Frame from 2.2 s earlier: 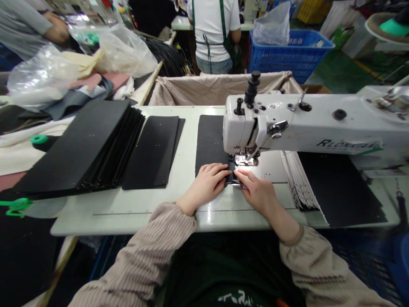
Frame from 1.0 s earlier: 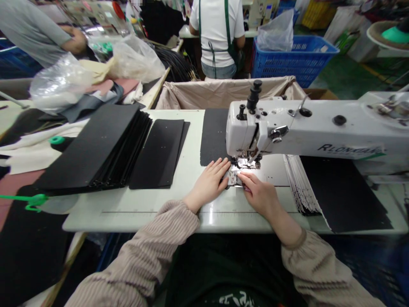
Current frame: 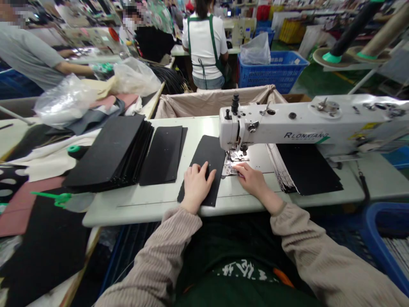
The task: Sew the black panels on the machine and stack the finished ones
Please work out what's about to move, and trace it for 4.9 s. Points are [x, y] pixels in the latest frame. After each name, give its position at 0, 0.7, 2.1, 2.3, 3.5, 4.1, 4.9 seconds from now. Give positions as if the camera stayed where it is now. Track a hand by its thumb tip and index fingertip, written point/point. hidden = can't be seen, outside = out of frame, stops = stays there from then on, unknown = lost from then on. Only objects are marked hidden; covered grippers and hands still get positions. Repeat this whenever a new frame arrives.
black rectangular panel: [204, 166] [214, 189] [219, 194] [214, 195] [109, 147] stops
black rectangular panel: [307, 167] [307, 167] [307, 167] [307, 167] [308, 168] [236, 209] [218, 203]
thread snips: [234, 175] [283, 204] [257, 210] [262, 202] [317, 203] [217, 241] [236, 175]
left hand: [214, 173]/[207, 163] [239, 202]/[238, 188] [190, 215]/[195, 201] [173, 215]/[178, 209] [118, 174]/[124, 165] [237, 204]/[246, 190] [224, 180]/[228, 167]
right hand: [240, 175]/[233, 168] [278, 205]/[276, 203] [258, 210]/[253, 201] [258, 204]/[251, 200] [309, 204]/[304, 184] [222, 250]/[215, 245] [240, 176]/[234, 165]

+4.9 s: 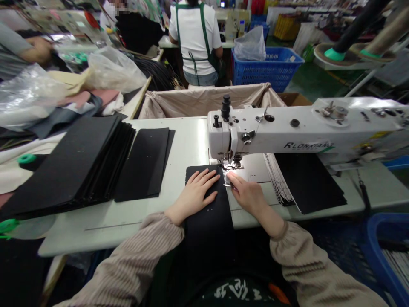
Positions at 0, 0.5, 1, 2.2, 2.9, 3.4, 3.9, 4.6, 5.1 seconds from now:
black rectangular panel: [210, 220] [210, 213] [210, 213] [210, 208] [207, 189] [206, 175] [205, 164] [202, 149] [201, 143]
left hand: [216, 193]/[221, 177] [220, 194]/[222, 177] [220, 193]/[223, 175] [219, 191]/[223, 176] [218, 189]/[222, 177] [217, 188]/[222, 178] [216, 188]/[222, 178] [216, 187]/[220, 174] [218, 184]/[218, 168]

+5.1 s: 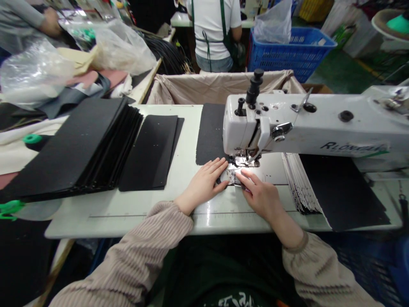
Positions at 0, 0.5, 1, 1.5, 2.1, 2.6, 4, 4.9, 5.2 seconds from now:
black rectangular panel: [213, 135] [213, 134] [212, 135] [211, 134] [179, 216] [216, 213] [209, 254] [0, 114] [63, 143]
thread snips: [239, 185] [239, 186] [239, 187] [242, 184] [266, 194] [299, 235] [289, 219] [262, 216] [271, 212]
left hand: [229, 182]/[230, 163] [227, 175]/[231, 161] [222, 176]/[231, 164] [224, 167]/[223, 152] [184, 241]/[188, 233] [267, 247]/[262, 225] [128, 244]/[134, 226] unknown
right hand: [246, 188]/[237, 174] [246, 189]/[238, 175] [247, 189]/[238, 175] [247, 187]/[240, 175] [261, 194]/[254, 183] [296, 240]/[292, 233] [276, 223]/[271, 218] [252, 220]/[245, 205] [254, 213]/[251, 212]

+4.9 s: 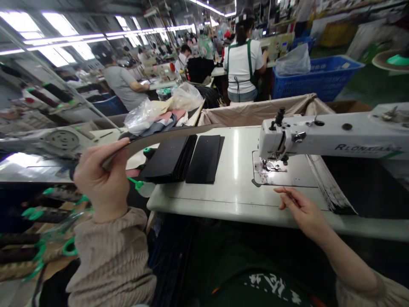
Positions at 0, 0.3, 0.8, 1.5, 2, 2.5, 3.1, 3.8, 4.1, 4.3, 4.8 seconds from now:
black rectangular panel: [163, 135] [166, 150] stops
black rectangular panel: [369, 186] [369, 186] [369, 186] [368, 184] [277, 211] [242, 222] [252, 206] [252, 204] [252, 203] [252, 204] [250, 197]
thread snips: [291, 197] [298, 196] [299, 165] [362, 219] [273, 241] [265, 180] [269, 183] stops
left hand: [130, 157]/[125, 141] [179, 169]/[181, 159] [181, 169]/[180, 164] [234, 193]/[239, 183] [290, 219]/[301, 204] [249, 196]/[252, 185] [262, 186]/[265, 174] [262, 186]/[266, 173] [262, 185]/[266, 173] [262, 185]/[266, 173] [261, 183]/[266, 177]
right hand: [283, 197]/[277, 191] [284, 195]/[282, 198] [289, 161]/[281, 167] [362, 219]/[356, 196] [279, 247]/[269, 241] [268, 181]/[260, 172] [273, 184]/[266, 173] stops

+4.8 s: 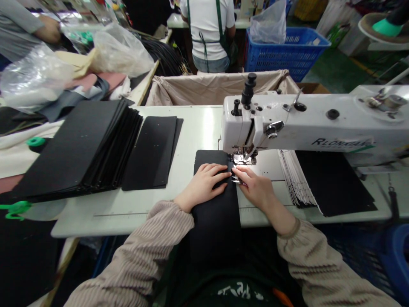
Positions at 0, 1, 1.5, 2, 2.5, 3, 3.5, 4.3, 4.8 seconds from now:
black rectangular panel: [215, 198] [215, 169] [214, 156] [212, 146] [211, 135] [211, 134] [211, 134] [210, 133] [203, 157]
left hand: [226, 184]/[232, 176] [225, 184]/[232, 176] [224, 183]/[232, 175] [224, 181]/[230, 172] [225, 174]/[228, 162] [225, 174]/[228, 159] [223, 165]/[229, 158] [220, 165]/[229, 157] [216, 164]/[214, 152]

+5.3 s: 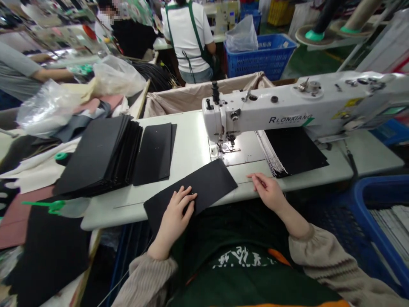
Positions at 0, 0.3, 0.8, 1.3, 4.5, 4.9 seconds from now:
black rectangular panel: [190, 194] [217, 186] [219, 184] [219, 184] [75, 156] [60, 155]
black rectangular panel: [295, 150] [295, 150] [295, 150] [295, 150] [296, 151] [173, 170]
thread snips: [261, 182] [274, 194] [263, 198] [268, 192] [302, 191] [216, 177]
left hand: [192, 204]/[197, 197] [247, 203]/[239, 190] [254, 196]/[253, 197] [247, 206]/[244, 206] [110, 172]/[98, 164] [191, 209]/[198, 194]
right hand: [254, 179]/[248, 178] [268, 192]/[265, 193] [266, 204]/[267, 205] [265, 196]/[266, 196] [281, 194]/[275, 178] [209, 181]/[205, 178]

